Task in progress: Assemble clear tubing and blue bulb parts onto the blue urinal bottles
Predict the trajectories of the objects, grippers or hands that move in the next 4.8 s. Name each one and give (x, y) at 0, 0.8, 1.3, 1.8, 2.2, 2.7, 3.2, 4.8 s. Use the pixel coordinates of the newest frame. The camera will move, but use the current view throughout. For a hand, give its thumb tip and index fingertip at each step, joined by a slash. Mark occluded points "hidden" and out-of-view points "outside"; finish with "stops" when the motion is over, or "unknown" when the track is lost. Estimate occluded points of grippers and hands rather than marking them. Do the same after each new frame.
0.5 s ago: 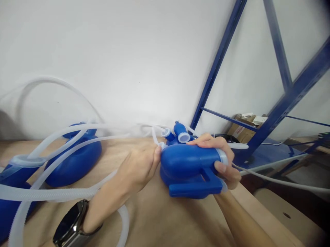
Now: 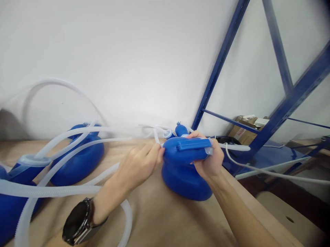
blue bulb with handle: (187, 150) (197, 138) (192, 141) (192, 147) (195, 155) (195, 149) (193, 145) (186, 149)
clear corrugated tube: (111, 171) (118, 156) (118, 155) (122, 163) (124, 169) (123, 160) (122, 159) (121, 166)
blue urinal bottle: (188, 181) (188, 181) (188, 181) (188, 181) (188, 181) (188, 181) (188, 181) (177, 188)
left hand: (161, 147)/(157, 154) (161, 140)/(166, 144) (163, 139)/(163, 151) (174, 148)/(166, 166) (176, 149)/(166, 166) (169, 146)/(169, 161) (167, 148)/(168, 158) (170, 161)/(165, 157)
right hand: (203, 136)/(189, 141) (216, 130)/(204, 135) (210, 134)/(198, 134) (208, 144)/(197, 137) (210, 156)/(199, 145) (211, 148)/(202, 140) (210, 139)/(200, 135) (181, 168)/(180, 168)

